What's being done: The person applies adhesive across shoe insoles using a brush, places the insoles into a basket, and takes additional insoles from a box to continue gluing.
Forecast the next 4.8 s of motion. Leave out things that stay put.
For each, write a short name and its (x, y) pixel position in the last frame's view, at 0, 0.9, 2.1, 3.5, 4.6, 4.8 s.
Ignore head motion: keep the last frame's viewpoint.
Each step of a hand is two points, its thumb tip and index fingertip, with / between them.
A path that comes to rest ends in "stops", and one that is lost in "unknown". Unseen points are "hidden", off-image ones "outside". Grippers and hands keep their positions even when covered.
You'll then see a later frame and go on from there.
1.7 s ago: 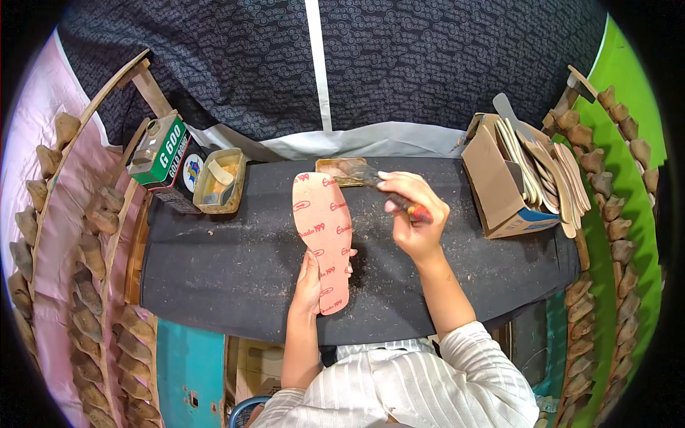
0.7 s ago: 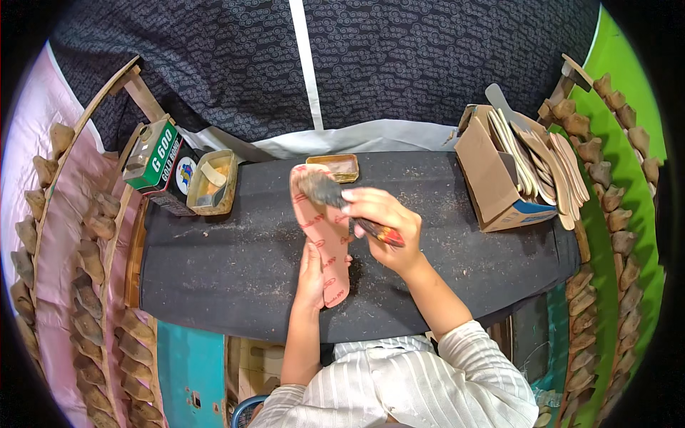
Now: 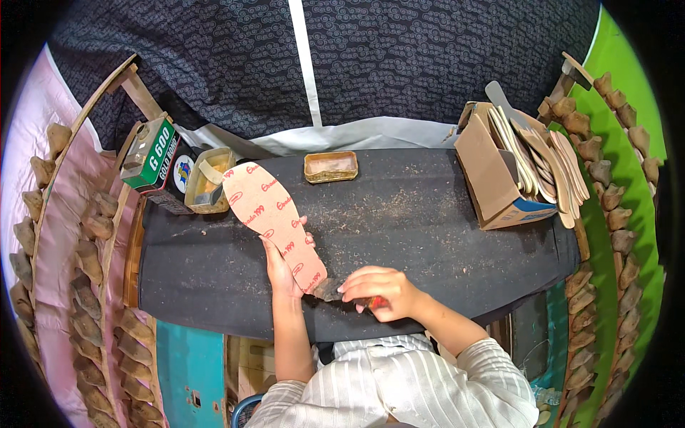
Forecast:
pink insole with red print: (274, 224) (326, 240) (300, 244) (341, 344) outside outside
glue brush with red-tipped handle: (348, 294) (349, 187) (349, 170) (333, 168) stops
left hand: (258, 236)/(291, 215) (305, 247)/(330, 237) (277, 253)/(315, 238) (347, 365)/(306, 348) outside outside
right hand: (364, 303)/(349, 296) (357, 195)/(350, 184) (360, 185)/(359, 169) (365, 352)/(354, 328) outside outside

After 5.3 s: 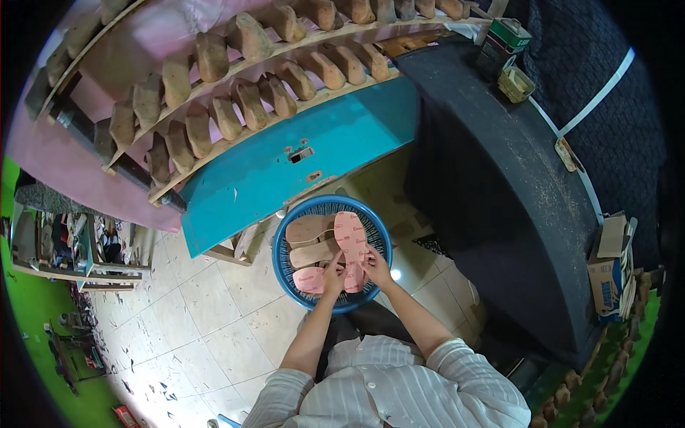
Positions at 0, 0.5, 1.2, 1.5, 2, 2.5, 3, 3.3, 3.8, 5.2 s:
plain beige insole: hidden hidden hidden hidden (632, 302) (632, 302) (634, 304) (628, 299) (637, 269) (544, 164)
left hand: (349, 271)/(341, 249) (352, 267)/(344, 246) (346, 265)/(345, 249) (350, 271)/(347, 267) (467, 304)/(467, 301) (556, 307)/(557, 304) (589, 280)/(591, 277) (596, 280)/(598, 276) (592, 276)/(594, 267) (529, 147)/(544, 163)
right hand: (360, 263)/(366, 243) (360, 267)/(361, 245) (365, 264)/(366, 250) (403, 283)/(408, 279) (495, 338)/(500, 339) (566, 346)/(569, 348) (623, 308)/(628, 307) (622, 305)/(626, 307) (621, 296)/(631, 294) (566, 156)/(568, 152)

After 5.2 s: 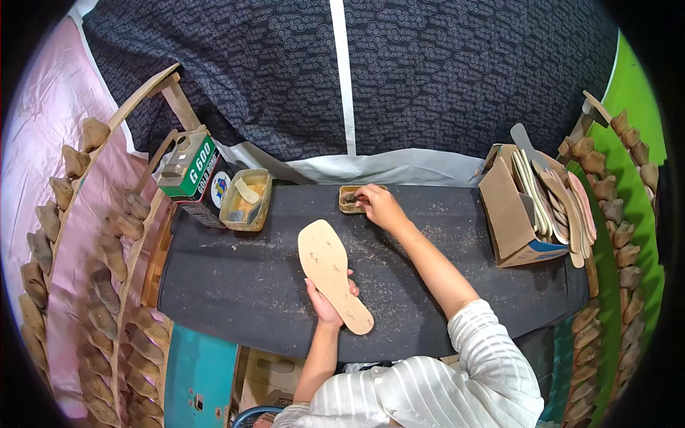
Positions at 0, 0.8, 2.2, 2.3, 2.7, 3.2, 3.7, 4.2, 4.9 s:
glue brush with red-tipped handle: (358, 200) (336, 258) (344, 268) (343, 275) (339, 288) (338, 287) (331, 286) (343, 307) (344, 307)
plain beige insole: (333, 274) (340, 276) (335, 278) (332, 278) (333, 277) (325, 276) (325, 275) (319, 275) (310, 267)
left hand: (301, 279)/(336, 263) (304, 284)/(339, 265) (306, 283)/(339, 266) (305, 283)/(334, 265) (302, 284)/(334, 266) (296, 284)/(328, 266) (294, 282)/(333, 267) (291, 280)/(326, 264) (282, 275)/(313, 254)
right hand: (361, 201)/(359, 195) (356, 272)/(348, 264) (356, 285)/(352, 274) (357, 291)/(352, 280) (351, 298)/(345, 288) (347, 305)/(340, 294) (348, 309)/(345, 303) (358, 322)/(349, 315) (357, 325)/(352, 318)

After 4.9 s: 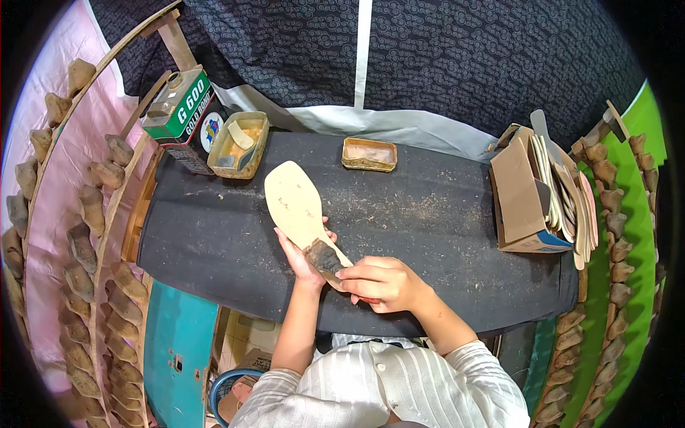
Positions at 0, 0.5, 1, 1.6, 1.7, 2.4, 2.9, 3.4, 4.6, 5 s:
glue brush with red-tipped handle: (341, 274) (362, 283) (370, 274) (375, 289) (376, 288) (375, 295) (375, 287) (375, 264) (408, 209) (366, 285)
plain beige insole: (304, 223) (307, 219) (309, 213) (296, 213) (299, 213) (302, 219) (304, 218) (325, 227) (352, 232) (319, 224)
left hand: (272, 230)/(309, 209) (274, 228)/(310, 206) (275, 220)/(310, 198) (262, 221)/(296, 196) (262, 221)/(297, 197) (268, 224)/(309, 202) (269, 225)/(308, 202) (287, 227)/(327, 209) (311, 228)/(361, 222) (283, 224)/(328, 211)
right hand: (354, 295)/(350, 287) (369, 300)/(365, 291) (376, 296)/(374, 285) (383, 306)/(382, 298) (384, 306)/(383, 298) (382, 311)/(379, 304) (384, 300)/(380, 294) (392, 272)/(383, 265) (405, 236)/(411, 224) (377, 300)/(371, 294)

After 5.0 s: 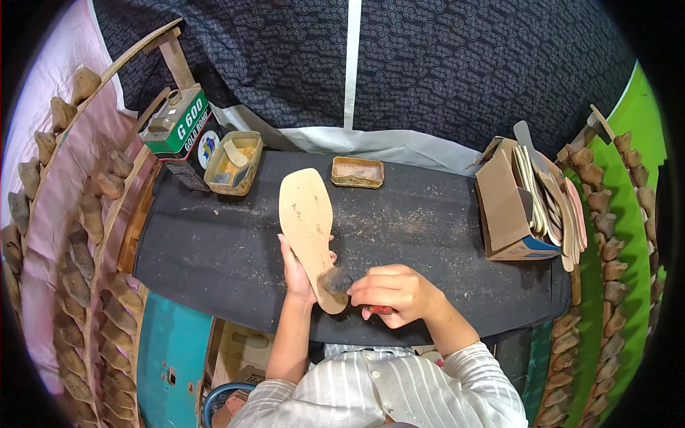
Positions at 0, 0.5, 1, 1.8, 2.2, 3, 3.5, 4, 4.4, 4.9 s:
glue brush with red-tipped handle: (354, 292) (362, 220) (343, 290) (347, 307) (350, 270) (361, 236) (355, 300) (355, 301) (353, 288) (361, 225)
plain beige insole: (310, 238) (336, 246) (308, 238) (276, 235) (327, 244) (321, 242) (272, 236) (278, 239) (312, 240) (333, 247)
left hand: (276, 236)/(319, 225) (300, 242)/(341, 237) (272, 236)/(316, 227) (244, 244)/(279, 222) (289, 240)/(329, 231) (286, 241)/(328, 231) (240, 247)/(271, 221) (246, 249)/(281, 225) (276, 249)/(313, 229) (297, 247)/(339, 236)
right hand: (366, 306)/(359, 299) (367, 238)/(368, 228) (356, 301)/(347, 292) (359, 320)/(352, 316) (360, 285)/(355, 278) (368, 256)/(366, 244) (365, 308)/(360, 303) (365, 313)/(359, 308) (366, 293)/(358, 290) (364, 246)/(363, 236)

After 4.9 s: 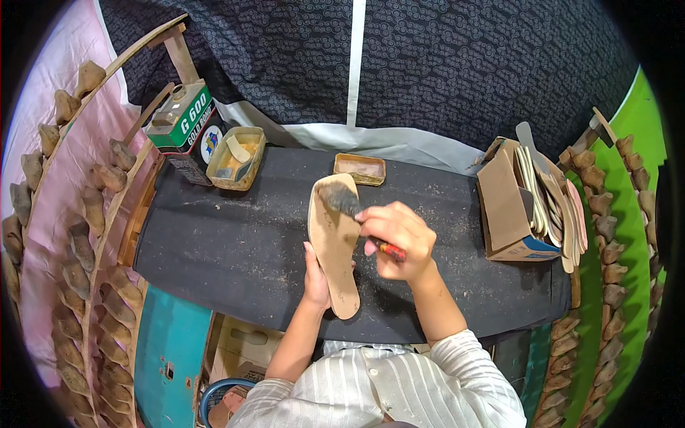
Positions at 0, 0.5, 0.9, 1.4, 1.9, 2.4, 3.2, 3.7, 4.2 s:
glue brush with red-tipped handle: (362, 219) (357, 303) (369, 200) (360, 237) (352, 307) (373, 171) (365, 177) stops
plain beige insole: (334, 243) (308, 234) (336, 247) (313, 239) (270, 237) (277, 249) (305, 270) (340, 330) (288, 422)
left hand: (298, 241)/(339, 232) (273, 238)/(315, 222) (299, 242)/(341, 237) (279, 239)/(321, 227) (237, 249)/(272, 223) (243, 257)/(279, 233) (268, 281)/(312, 260) (352, 358)/(345, 338) outside/(299, 422)
right hand: (364, 241)/(363, 231) (373, 312)/(363, 309) (379, 217)/(374, 208) (372, 250)/(367, 244) (368, 310)/(357, 309) (382, 180)/(375, 168) (335, 250)/(334, 225) (344, 322)/(338, 310) (287, 421)/(280, 413)

